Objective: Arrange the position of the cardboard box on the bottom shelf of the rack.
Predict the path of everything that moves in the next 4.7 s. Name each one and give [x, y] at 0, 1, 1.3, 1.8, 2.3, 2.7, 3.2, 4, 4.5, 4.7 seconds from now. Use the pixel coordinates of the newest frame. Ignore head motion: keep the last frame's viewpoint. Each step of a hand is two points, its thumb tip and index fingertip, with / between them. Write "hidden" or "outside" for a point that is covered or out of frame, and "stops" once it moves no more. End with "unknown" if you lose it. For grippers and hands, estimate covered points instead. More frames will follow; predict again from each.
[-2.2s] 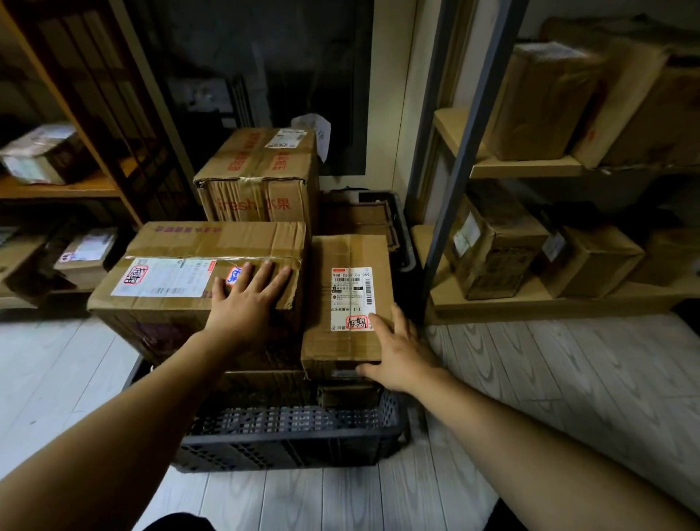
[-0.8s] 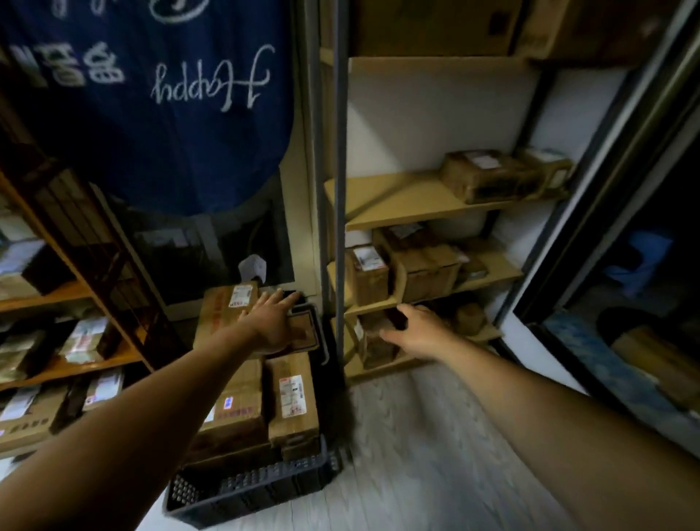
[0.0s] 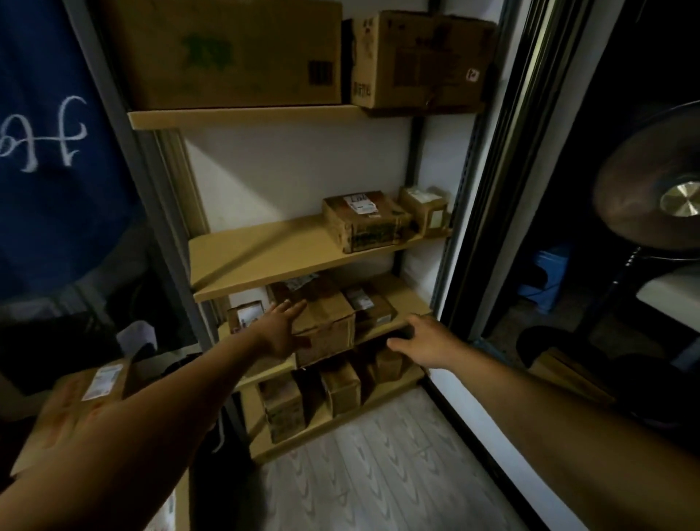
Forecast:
left hand: [312, 338]/[304, 294] [368, 281]/[351, 262] [397, 292]/[379, 277] [388, 299]/[370, 285] [377, 311]/[366, 301] [370, 313]/[366, 313] [375, 316]/[359, 307] [377, 318]/[366, 310] [383, 344]/[370, 331] [388, 355]/[376, 344]
right hand: [381, 342]/[396, 325] [415, 266]/[419, 253] [426, 280]/[426, 268] [409, 292]/[408, 282] [387, 309]/[391, 298] [389, 304]/[394, 298] [393, 311]/[396, 300] [388, 311]/[395, 299] [393, 333]/[393, 329] [397, 345]/[396, 341]

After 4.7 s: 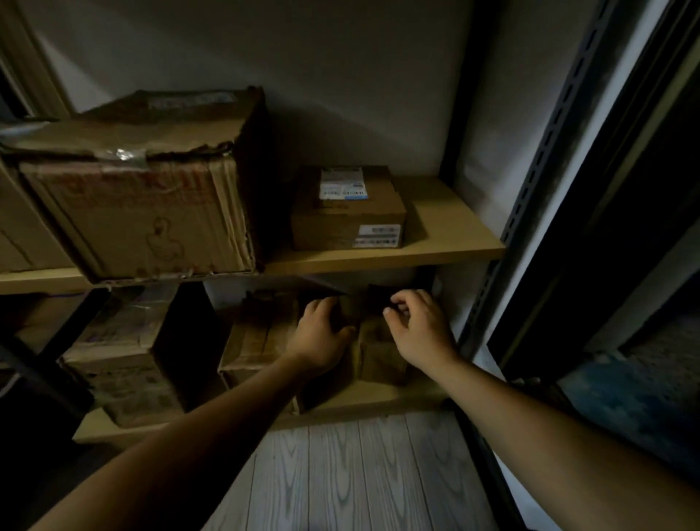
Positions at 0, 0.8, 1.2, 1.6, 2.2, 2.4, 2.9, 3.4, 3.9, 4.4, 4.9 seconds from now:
small cardboard box with red-edged sticker: [381, 350] [377, 336] [380, 346] [376, 339] [360, 328] [366, 336] [379, 328] [387, 349] [393, 347] stops
medium cardboard box with white and blue label: [260, 348] [260, 348] [260, 348] [260, 348] [260, 348] [260, 348] [260, 348] [260, 348] [260, 348] [260, 348] [259, 365]
left hand: [353, 324]/[337, 292] [373, 354]/[374, 349] [352, 347]/[359, 348] [347, 354]/[346, 353] [340, 350]/[327, 333] [341, 351]/[338, 338] [359, 385]/[348, 350] [365, 363]/[357, 335] [369, 367]/[358, 332] [272, 355]/[255, 325] [245, 379]/[236, 367]
right hand: [386, 306]/[388, 299] [387, 365]/[397, 337] [387, 365]/[392, 349] [388, 360]/[393, 342] [394, 351]/[396, 340] [385, 357]/[407, 342] [392, 380]/[414, 347] [402, 361]/[424, 338] [393, 361]/[413, 330] [308, 363]/[322, 332] [270, 381]/[277, 377]

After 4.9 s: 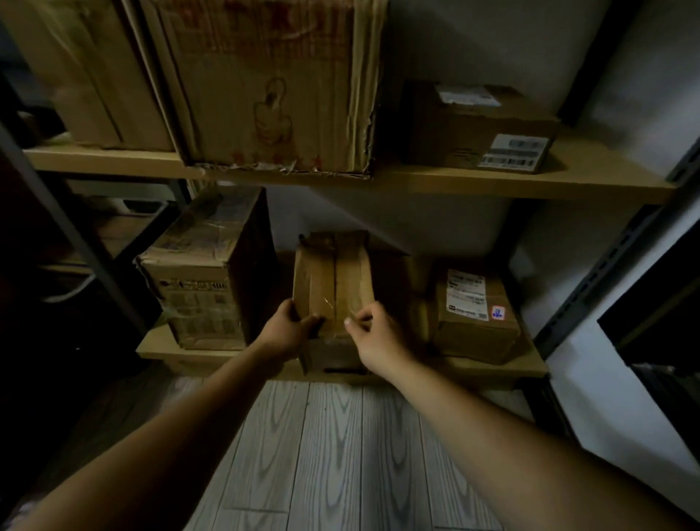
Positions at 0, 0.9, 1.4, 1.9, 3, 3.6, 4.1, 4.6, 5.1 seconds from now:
medium cardboard box with white and blue label: [334, 298] [334, 299] [351, 287] [356, 298] [367, 298] stops
larger taped cardboard box with printed sides: [208, 268] [208, 268] [208, 268] [208, 268] [208, 268] [218, 270] [224, 266] [226, 275] [217, 307]
left hand: [318, 310]/[306, 298] [295, 317]/[285, 312] [312, 345]/[296, 298] [314, 357]/[300, 311] [322, 323]/[299, 279] [151, 280]/[123, 244] [148, 277]/[155, 268] [137, 300]/[158, 297] [139, 346]/[132, 349]
right hand: [346, 315]/[353, 313] [363, 309]/[383, 300] [380, 349]/[400, 315] [382, 363]/[401, 331] [358, 316]/[376, 283] [203, 282]/[219, 238] [179, 306]/[188, 275] [183, 324]/[190, 306] [188, 320]/[218, 322]

